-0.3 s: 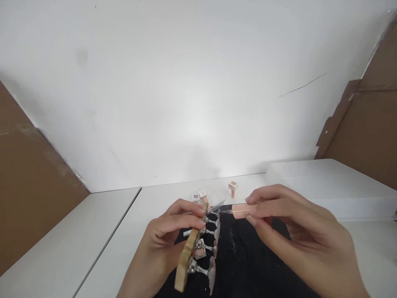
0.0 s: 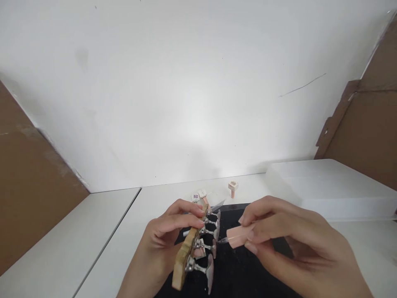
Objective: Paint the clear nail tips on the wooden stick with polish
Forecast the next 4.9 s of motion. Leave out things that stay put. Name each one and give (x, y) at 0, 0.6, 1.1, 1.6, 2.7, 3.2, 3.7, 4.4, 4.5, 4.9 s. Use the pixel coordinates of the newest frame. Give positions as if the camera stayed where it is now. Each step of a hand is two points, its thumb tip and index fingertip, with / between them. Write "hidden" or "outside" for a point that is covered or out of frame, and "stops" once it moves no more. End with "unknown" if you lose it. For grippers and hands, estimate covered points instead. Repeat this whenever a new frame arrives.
wooden stick with clear nail tips: (192, 238) (189, 239) (191, 235) (194, 230) (192, 238) (191, 236) (191, 236) (187, 236) (187, 232) (193, 226)
nail polish brush with pink handle: (239, 236) (238, 232) (239, 240) (241, 233) (245, 220) (244, 224) (241, 224) (242, 223) (237, 221) (235, 219)
left hand: (204, 253)/(204, 227) (201, 260)/(197, 230) (196, 256)/(194, 230) (199, 245)/(196, 221) (189, 232)/(197, 216) (191, 229)/(197, 214) (193, 229)/(198, 214) (188, 224)/(198, 215) (189, 221)/(198, 213) (194, 212)/(202, 208)
right hand: (255, 237)/(246, 248) (252, 233)/(253, 250) (252, 236)/(256, 253) (252, 232)/(259, 249) (254, 226)/(257, 239) (255, 226)/(256, 240) (256, 231)/(254, 244) (254, 227)/(261, 231) (251, 229)/(255, 236) (252, 230)/(244, 243)

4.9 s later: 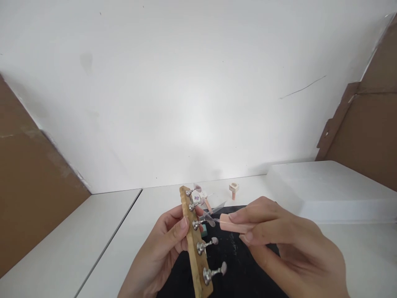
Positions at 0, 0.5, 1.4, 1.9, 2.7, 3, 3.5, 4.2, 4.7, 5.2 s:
wooden stick with clear nail tips: (192, 230) (191, 234) (196, 233) (190, 234) (191, 235) (194, 234) (194, 233) (193, 235) (192, 235) (195, 240)
nail polish brush with pink handle: (233, 223) (235, 223) (236, 226) (240, 228) (240, 231) (236, 227) (241, 236) (239, 235) (235, 228) (241, 235)
left hand: (194, 216)/(202, 211) (193, 221)/(201, 214) (196, 221)/(205, 214) (191, 222)/(201, 216) (192, 222)/(202, 216) (195, 222)/(204, 216) (195, 222)/(204, 215) (194, 222)/(204, 215) (194, 223)/(204, 214) (197, 229)/(205, 215)
right hand: (251, 234)/(241, 248) (252, 235)/(249, 250) (256, 235)/(248, 251) (259, 238)/(254, 253) (257, 238)/(256, 254) (257, 238)/(252, 256) (261, 243)/(260, 264) (256, 239)/(252, 260) (254, 235)/(252, 252) (259, 240)/(250, 255)

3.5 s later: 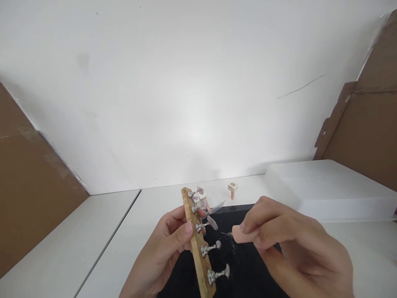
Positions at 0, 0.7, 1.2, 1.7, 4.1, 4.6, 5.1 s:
wooden stick with clear nail tips: (195, 232) (195, 234) (193, 234) (197, 239) (199, 223) (196, 227) (197, 227)
nail polish brush with pink handle: (243, 234) (240, 233) (236, 226) (242, 233) (241, 234) (243, 225) (239, 224)
left hand: (196, 222)/(205, 215) (196, 221)/(205, 214) (196, 222)/(204, 214) (198, 228)/(206, 214) (207, 232)/(209, 216) (205, 238)/(205, 223) (204, 240)/(205, 217)
right hand: (262, 240)/(262, 261) (256, 237)/(254, 257) (255, 233)/(253, 249) (259, 237)/(252, 252) (266, 241)/(267, 271) (266, 236)/(265, 261) (264, 233)/(255, 262)

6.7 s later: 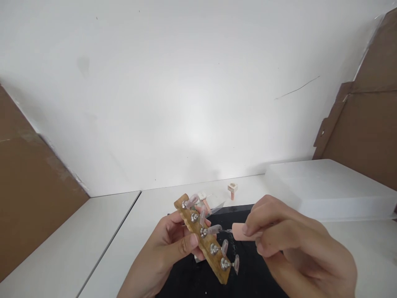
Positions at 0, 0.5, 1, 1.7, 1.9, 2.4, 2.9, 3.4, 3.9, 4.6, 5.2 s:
left hand: (202, 234)/(209, 221) (202, 233)/(211, 219) (201, 236)/(208, 221) (203, 239)/(210, 227) (205, 240)/(212, 225) (199, 241)/(207, 229) (203, 242)/(210, 228) (195, 240)/(203, 225) (206, 224)/(213, 214) (199, 232)/(204, 216) (203, 247)/(204, 224)
right hand: (267, 239)/(268, 269) (268, 241)/(268, 268) (268, 242)/(265, 267) (264, 242)/(262, 270) (265, 241)/(261, 265) (266, 241)/(266, 264) (265, 242)/(264, 268) (269, 244)/(269, 271) (265, 233)/(258, 265) (267, 242)/(265, 271) (268, 234)/(262, 262)

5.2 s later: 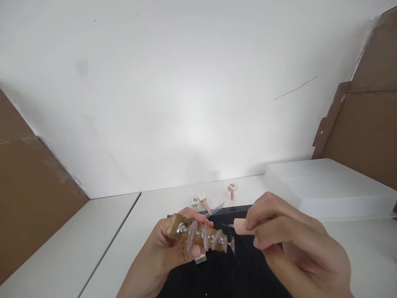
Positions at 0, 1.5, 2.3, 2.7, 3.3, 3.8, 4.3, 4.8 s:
nail polish brush with pink handle: (243, 227) (243, 243) (242, 242) (246, 238) (249, 232) (248, 224) (247, 227) (244, 233)
left hand: (204, 246)/(205, 224) (208, 256)/(211, 229) (211, 258)/(215, 233) (205, 260)/(210, 232) (209, 247)/(213, 227) (209, 242)/(211, 220) (204, 239)/(210, 221) (205, 234)/(211, 216)
right hand: (266, 233)/(262, 259) (271, 246)/(272, 279) (269, 245)/(267, 280) (268, 242)/(269, 269) (269, 240)/(268, 264) (267, 232)/(261, 255) (269, 233)/(263, 258) (267, 238)/(268, 266)

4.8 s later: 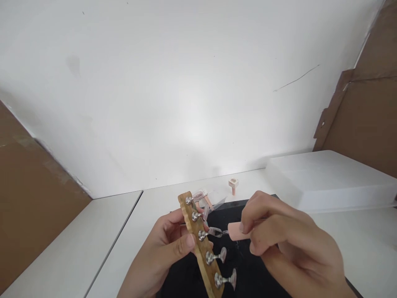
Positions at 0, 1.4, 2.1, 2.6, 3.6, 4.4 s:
wooden stick with clear nail tips: (198, 238) (198, 238) (196, 236) (197, 233) (198, 229) (196, 235)
left hand: (197, 233)/(205, 213) (199, 234)/(205, 211) (196, 233)/(202, 211) (201, 239)/(206, 216) (205, 239)/(207, 220) (203, 248)/(206, 224)
right hand: (262, 236)/(262, 267) (262, 231)/(260, 267) (265, 232)/(262, 268) (261, 227)/(255, 261) (262, 235)/(264, 273) (263, 232)/(258, 270)

